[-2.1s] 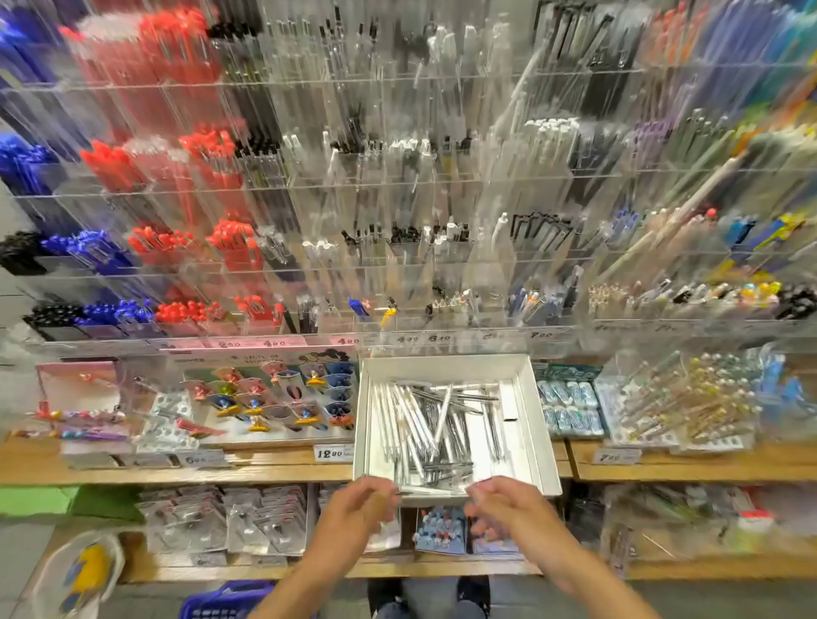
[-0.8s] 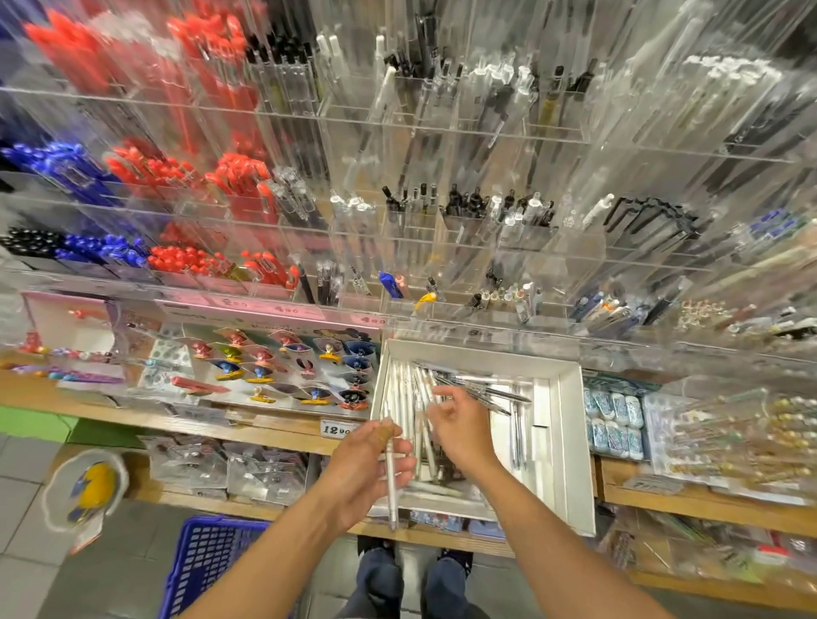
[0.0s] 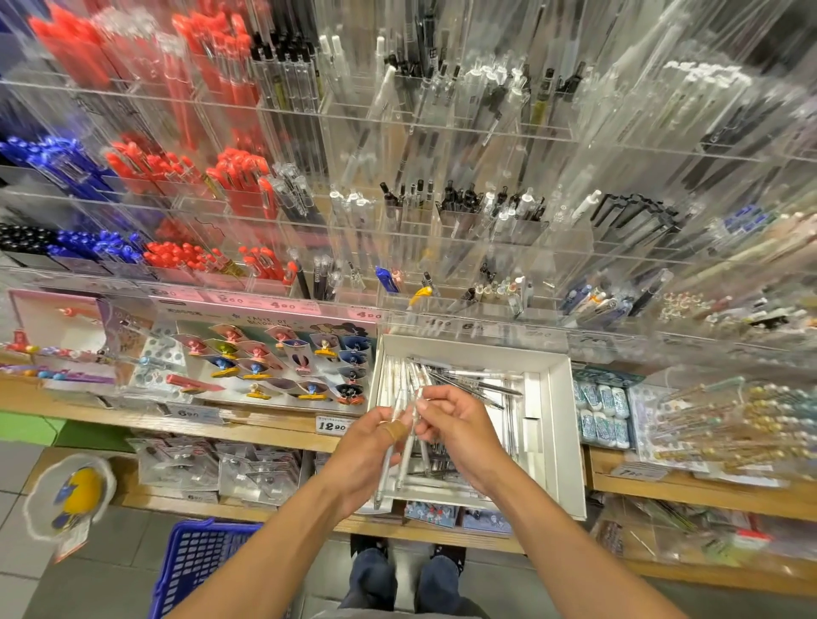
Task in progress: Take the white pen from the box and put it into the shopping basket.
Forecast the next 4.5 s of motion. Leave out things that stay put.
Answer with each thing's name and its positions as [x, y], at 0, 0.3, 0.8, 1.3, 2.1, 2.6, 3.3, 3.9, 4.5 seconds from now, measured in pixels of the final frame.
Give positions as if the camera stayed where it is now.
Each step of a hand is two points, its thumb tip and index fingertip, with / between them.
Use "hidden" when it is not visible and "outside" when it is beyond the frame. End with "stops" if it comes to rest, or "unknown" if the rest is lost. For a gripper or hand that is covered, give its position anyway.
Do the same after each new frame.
bunch of white pens: [397, 451] [393, 443] [368, 459] [382, 462] [364, 479] [363, 482] [367, 479] [383, 481] [358, 490]
left hand: [416, 413]/[415, 421] [408, 410]/[411, 417] [388, 423]/[389, 422] [401, 414]/[403, 421] [376, 438]/[384, 434] [383, 436]/[384, 436] [392, 436]/[387, 439] [415, 434]/[404, 442] [380, 442]/[382, 446]
right hand: [415, 405]/[415, 396] [415, 395]/[416, 388] [436, 438]/[437, 443] [397, 459]/[403, 466] [427, 426]/[431, 444] [425, 428]/[434, 438] [455, 435]/[465, 434] [395, 485]/[398, 482] [413, 421]/[418, 436]

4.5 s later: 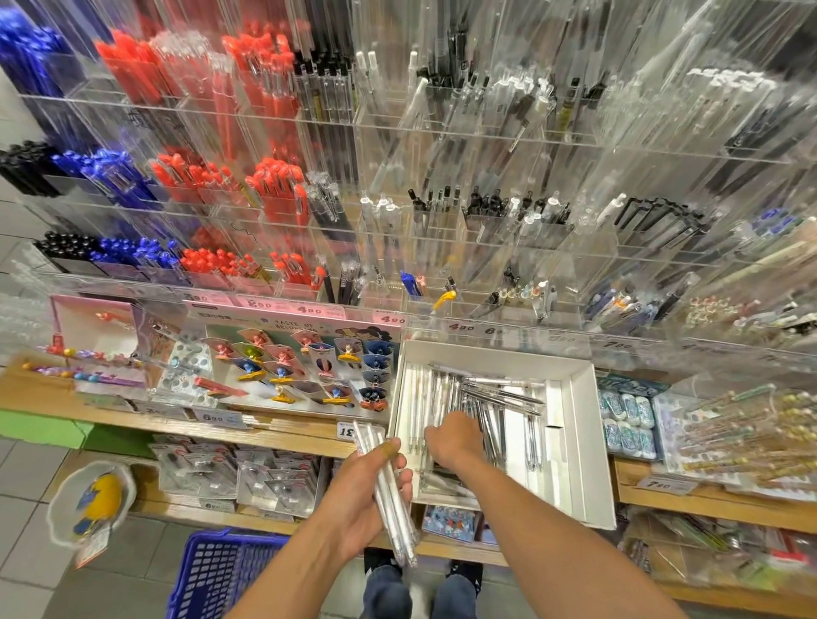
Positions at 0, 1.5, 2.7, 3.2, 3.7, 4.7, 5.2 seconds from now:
bunch of white pens: [386, 491] [397, 465] [383, 461] [368, 468] [376, 462] [370, 480] [380, 500]
left hand: [406, 444]/[408, 448] [417, 419]/[418, 428] [410, 425]/[405, 427] [394, 442]/[388, 435] [410, 432]/[399, 434] [396, 449]/[389, 445] [415, 486]/[405, 467]
right hand: [435, 427]/[441, 441] [421, 484]/[423, 473] [386, 482]/[394, 468] [411, 407]/[426, 405] [397, 509]/[391, 482] [443, 395]/[447, 386] [434, 408]/[432, 413]

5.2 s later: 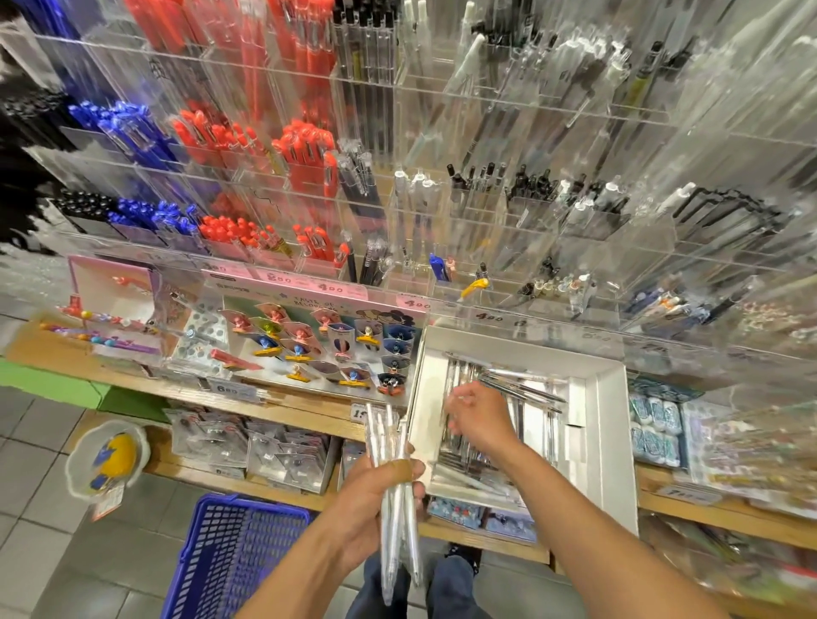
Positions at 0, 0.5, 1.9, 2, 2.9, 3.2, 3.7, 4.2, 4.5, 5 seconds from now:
bunch of white pens: [393, 491] [386, 479] [422, 462] [425, 463] [379, 463] [350, 482] outside outside outside outside
single white pen: hidden hidden hidden hidden [523, 387] [497, 432] [343, 570] outside outside outside
left hand: [432, 481]/[420, 458] [423, 464]/[412, 442] [464, 457]/[462, 444] [464, 457]/[460, 443] [410, 446]/[410, 440] [377, 460]/[379, 451] outside outside outside outside
right hand: [452, 398]/[449, 403] [452, 415]/[452, 429] [443, 411]/[444, 407] [459, 397]/[454, 396] [532, 384]/[527, 384] [487, 415]/[489, 403] [323, 563]/[308, 555] outside outside outside

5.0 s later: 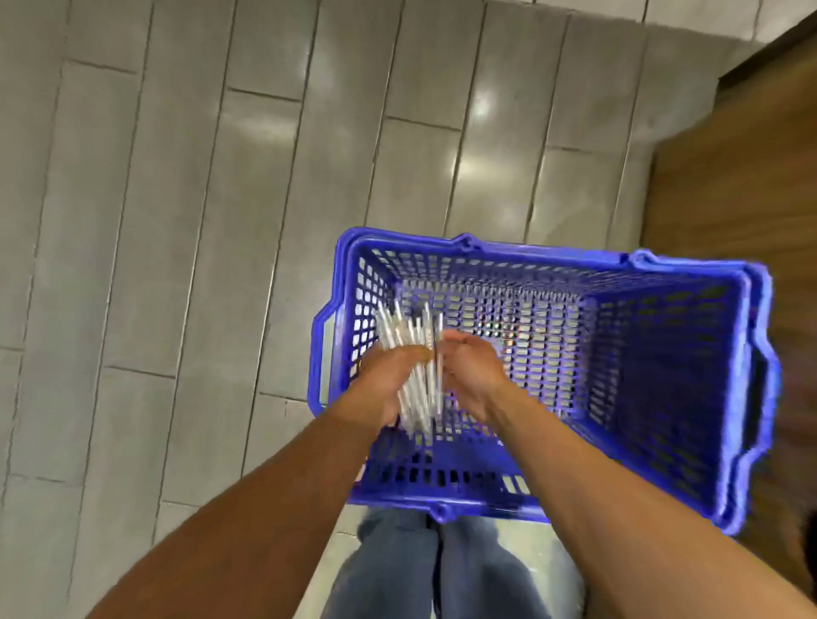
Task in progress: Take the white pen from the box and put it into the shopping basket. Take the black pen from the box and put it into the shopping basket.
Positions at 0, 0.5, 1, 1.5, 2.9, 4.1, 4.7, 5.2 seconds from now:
bunch of white pens: [411, 365] [419, 327] [424, 319] [433, 326] hidden hidden hidden hidden
single white pen: [439, 361] [438, 322] [444, 316] [453, 326] hidden hidden hidden hidden
left hand: [431, 365]/[429, 353] [433, 324]/[407, 313] [405, 334]/[393, 307] [401, 364]/[418, 351] unknown
right hand: [433, 350]/[428, 342] [436, 330]/[435, 315] [441, 340]/[452, 309] [490, 352]/[475, 350] unknown

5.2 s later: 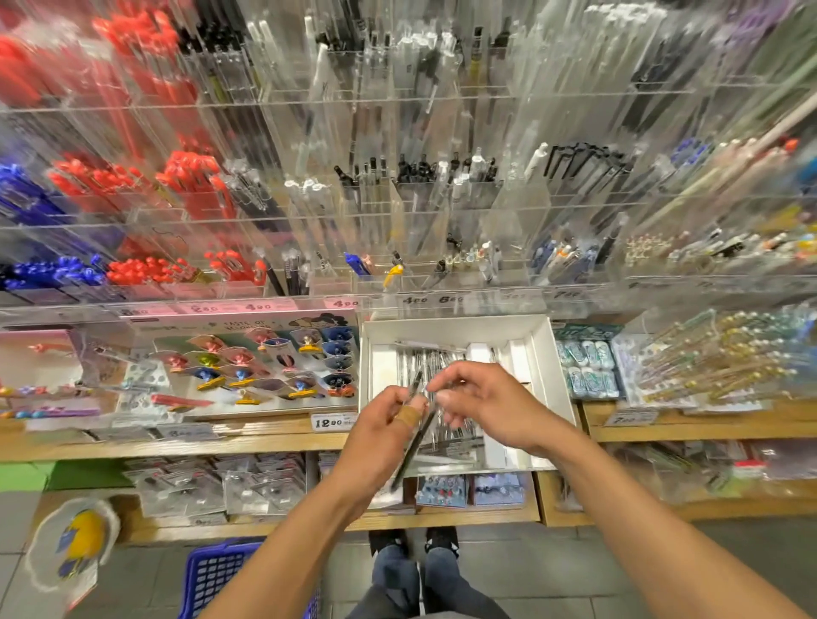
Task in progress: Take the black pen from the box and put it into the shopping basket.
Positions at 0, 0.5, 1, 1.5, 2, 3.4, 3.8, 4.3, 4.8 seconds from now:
bunch of black pens: [414, 434] [387, 457] [396, 444] [382, 457] [379, 446] [390, 473] [376, 490] [372, 484] [381, 484]
left hand: [423, 395]/[429, 408] [396, 422]/[400, 423] [419, 402]/[412, 408] [393, 415]/[398, 419] [396, 397]/[401, 408] [401, 402]/[433, 420] [393, 436]/[399, 443] [384, 429]/[392, 438] [397, 431]/[400, 435]
right hand: [435, 396]/[427, 390] [487, 418]/[485, 397] [414, 481]/[415, 466] [462, 412]/[453, 415] [420, 393]/[420, 389] [392, 432]/[397, 417] [450, 396]/[460, 391] [448, 380]/[455, 386] [411, 469]/[381, 452]

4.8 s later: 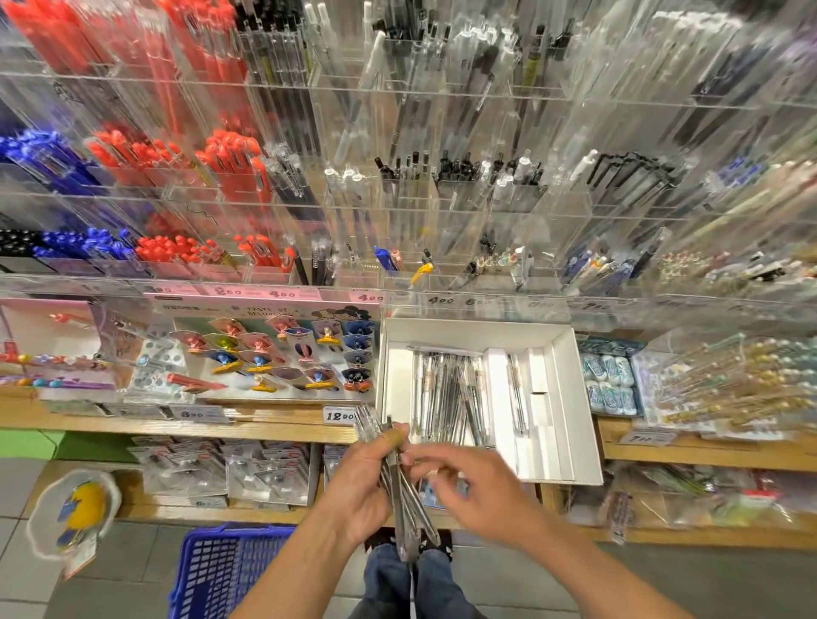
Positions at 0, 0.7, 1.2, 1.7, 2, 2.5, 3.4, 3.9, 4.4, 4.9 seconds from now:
bunch of black pens: [397, 485] [388, 477] [383, 476] [387, 484] [377, 488] [382, 498] [392, 487] [393, 479] [400, 457] [397, 470]
left hand: [415, 432]/[416, 437] [410, 430]/[409, 436] [424, 442]/[414, 428] [422, 451]/[417, 446] [403, 444]/[402, 443] [406, 456]/[407, 459] [408, 441]/[411, 444] [409, 436]/[414, 439] [426, 426]/[411, 420] [436, 453]/[421, 440]
right hand: [427, 473]/[399, 452] [457, 421]/[455, 417] [409, 395]/[413, 408] [449, 392]/[435, 381] [466, 408]/[445, 398] [455, 409]/[437, 406] [465, 402]/[473, 398] [465, 395]/[469, 402] [400, 458]/[421, 447] [415, 352]/[403, 328]

